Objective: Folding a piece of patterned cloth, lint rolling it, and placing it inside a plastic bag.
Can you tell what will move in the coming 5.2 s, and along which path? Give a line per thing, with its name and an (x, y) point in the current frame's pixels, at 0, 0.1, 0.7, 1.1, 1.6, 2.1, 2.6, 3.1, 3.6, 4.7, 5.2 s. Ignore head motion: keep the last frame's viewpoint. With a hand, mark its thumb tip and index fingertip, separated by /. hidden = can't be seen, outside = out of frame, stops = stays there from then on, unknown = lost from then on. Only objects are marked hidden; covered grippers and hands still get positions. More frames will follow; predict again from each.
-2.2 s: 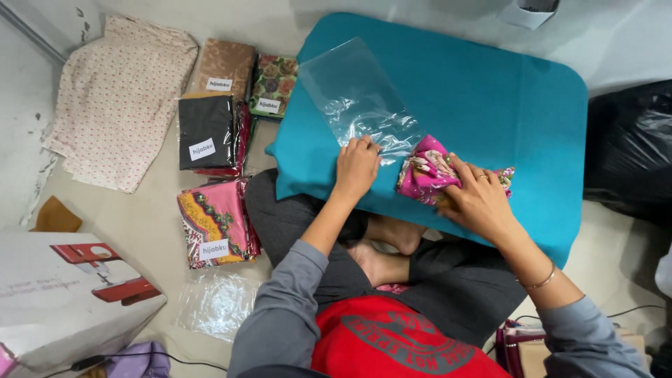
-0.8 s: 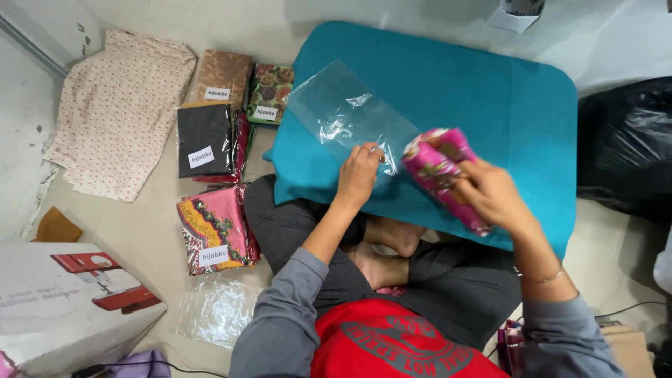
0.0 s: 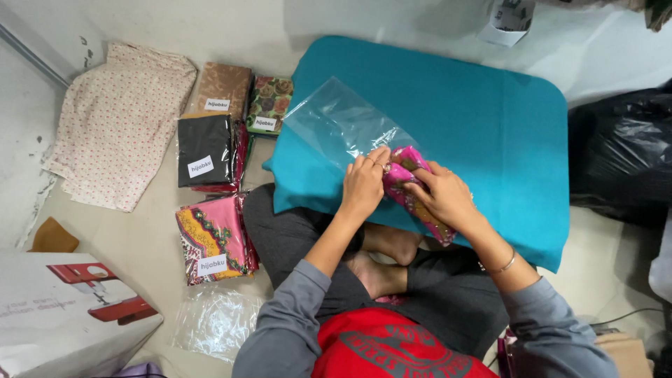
pink floral cloth: (420, 192) (421, 196) (415, 184) (402, 175) (402, 174) (401, 171) (418, 170) (399, 172) (399, 173) (417, 163) (411, 168)
clear plastic bag: (350, 132) (358, 130) (362, 103) (360, 99) (350, 96) (350, 99) (356, 85) (352, 86) (352, 90) (372, 83) (386, 87)
left hand: (375, 176)/(387, 151) (377, 179)/(395, 152) (390, 168)/(392, 145) (379, 136)/(371, 126) (379, 151)/(354, 125) (384, 151)/(354, 127) (379, 141)/(387, 132) (389, 148)/(386, 140) (388, 148)/(388, 139) (380, 142)/(394, 135) (394, 145)/(395, 137)
right hand: (407, 190)/(411, 174) (408, 194)/(413, 186) (409, 171)/(412, 164) (404, 151)/(404, 140) (391, 170)/(387, 143) (421, 168)/(435, 158) (445, 171)/(438, 153) (426, 171)/(434, 149) (404, 167)/(404, 127) (441, 156)/(438, 145) (434, 155)/(432, 145)

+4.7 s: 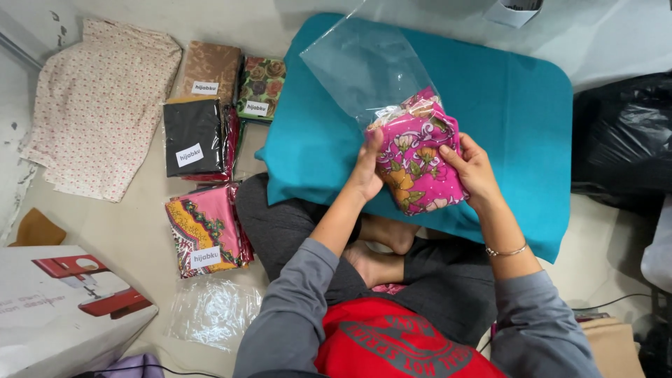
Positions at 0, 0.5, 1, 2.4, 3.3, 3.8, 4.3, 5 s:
pink floral cloth: (418, 154) (411, 159) (428, 179) (442, 172) (434, 173) (463, 146) (408, 170) (401, 168)
clear plastic bag: (371, 69) (386, 73) (380, 86) (353, 82) (356, 80) (360, 97) (366, 93) (336, 91)
left hand: (380, 132)/(394, 125) (395, 136)/(396, 127) (362, 116)/(360, 111) (408, 153)/(422, 141) (346, 131)/(348, 126) (358, 143)/(357, 141) (366, 139)/(371, 133) (384, 153)/(389, 140)
right hand: (443, 147)/(440, 135) (436, 146)/(434, 135) (434, 154)/(423, 144) (476, 171)/(470, 152) (437, 198)/(438, 184) (477, 155)/(480, 145) (418, 170)/(417, 168) (400, 171)/(400, 162)

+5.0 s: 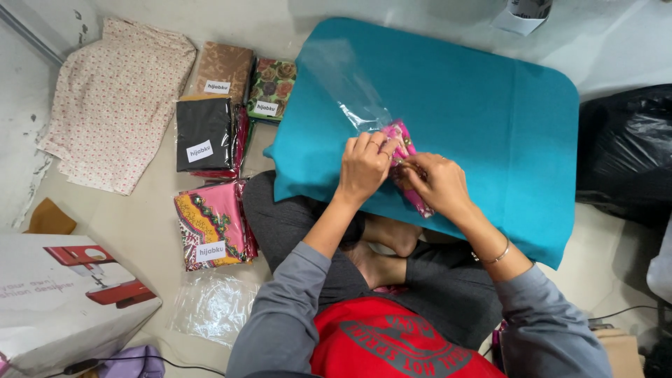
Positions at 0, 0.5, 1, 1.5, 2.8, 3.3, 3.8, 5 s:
pink floral cloth: (407, 168) (388, 149) (394, 142) (403, 140) (401, 155) (414, 143) (418, 150) (394, 127)
clear plastic bag: (346, 89) (340, 81) (347, 89) (362, 76) (373, 97) (383, 94) (385, 108) (381, 112)
left hand: (391, 153)/(397, 139) (381, 130)/(343, 113) (363, 126)/(357, 93) (380, 130)/(373, 87) (395, 132)/(397, 128) (387, 124)/(400, 118) (408, 147)/(405, 133) (404, 163)/(401, 158)
right hand: (407, 171)/(407, 162) (399, 159)/(401, 149) (405, 165)/(402, 151) (410, 166)/(411, 151) (402, 164)/(409, 112) (451, 163)/(453, 151) (450, 164)/(446, 155) (424, 142)/(413, 136)

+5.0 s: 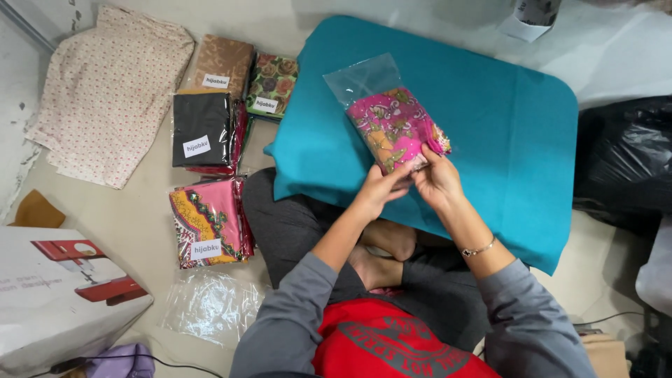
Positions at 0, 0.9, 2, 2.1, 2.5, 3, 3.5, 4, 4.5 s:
pink floral cloth: (397, 128) (379, 117) (370, 114) (370, 114) (370, 113) (376, 106) (382, 112) (373, 110) (373, 110)
clear plastic bag: (385, 113) (370, 107) (372, 118) (373, 117) (373, 116) (381, 114) (386, 122) stops
left hand: (406, 165)/(403, 160) (382, 167)/(381, 173) (403, 161)/(408, 135) (403, 160)/(408, 137) (414, 137)/(421, 127) (423, 139)/(430, 121) (395, 166)/(386, 142) (391, 174)/(394, 154) (387, 118)/(382, 88)
right hand: (427, 144)/(416, 139) (406, 125)/(398, 116) (404, 132)/(400, 135) (405, 132)/(400, 134) (408, 132)/(403, 129) (422, 123)/(406, 122) (407, 125)/(393, 128) (390, 127)/(381, 131) (419, 112)/(398, 121)

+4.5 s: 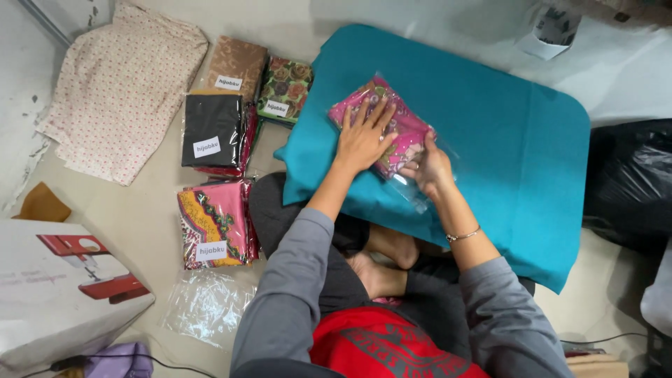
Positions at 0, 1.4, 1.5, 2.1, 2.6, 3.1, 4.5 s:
pink floral cloth: (382, 125) (383, 122) (384, 120) (388, 156) (357, 140) (376, 158) (376, 158)
clear plastic bag: (392, 139) (393, 135) (395, 134) (417, 132) (386, 140) (397, 151) (397, 155)
left hand: (396, 135)/(393, 105) (406, 189)/(416, 175) (407, 173)/(415, 169) (386, 95)/(389, 90) (434, 104)/(434, 89) (395, 126)/(394, 102) (391, 137)/(386, 109)
right hand: (429, 130)/(407, 137) (437, 153)/(424, 162) (445, 160)/(432, 165) (463, 154)/(466, 141) (437, 182)/(431, 183) (447, 156)/(451, 141) (536, 38)/(544, 22)

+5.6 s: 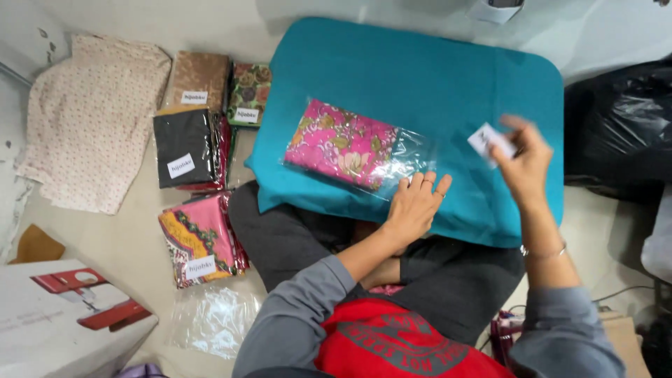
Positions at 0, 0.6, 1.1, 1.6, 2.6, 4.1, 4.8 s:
clear plastic bag: (360, 150) (366, 162) (369, 171) (370, 172) (372, 174) stops
white hijabku label card: (491, 145) (408, 173) (387, 184) (372, 174) (360, 160) (347, 145) (348, 143)
left hand: (428, 201)/(446, 176) (432, 201)/(435, 193) (433, 236)/(443, 221) (436, 239)/(442, 232) (438, 244)/(443, 240) (439, 242)/(438, 232) (359, 165)/(347, 137)
right hand: (490, 142)/(500, 124) (418, 183)/(416, 172) (396, 197)/(390, 183) (380, 191)/(368, 173) (371, 185)/(358, 162) (359, 173)/(346, 153) (360, 177)/(354, 147)

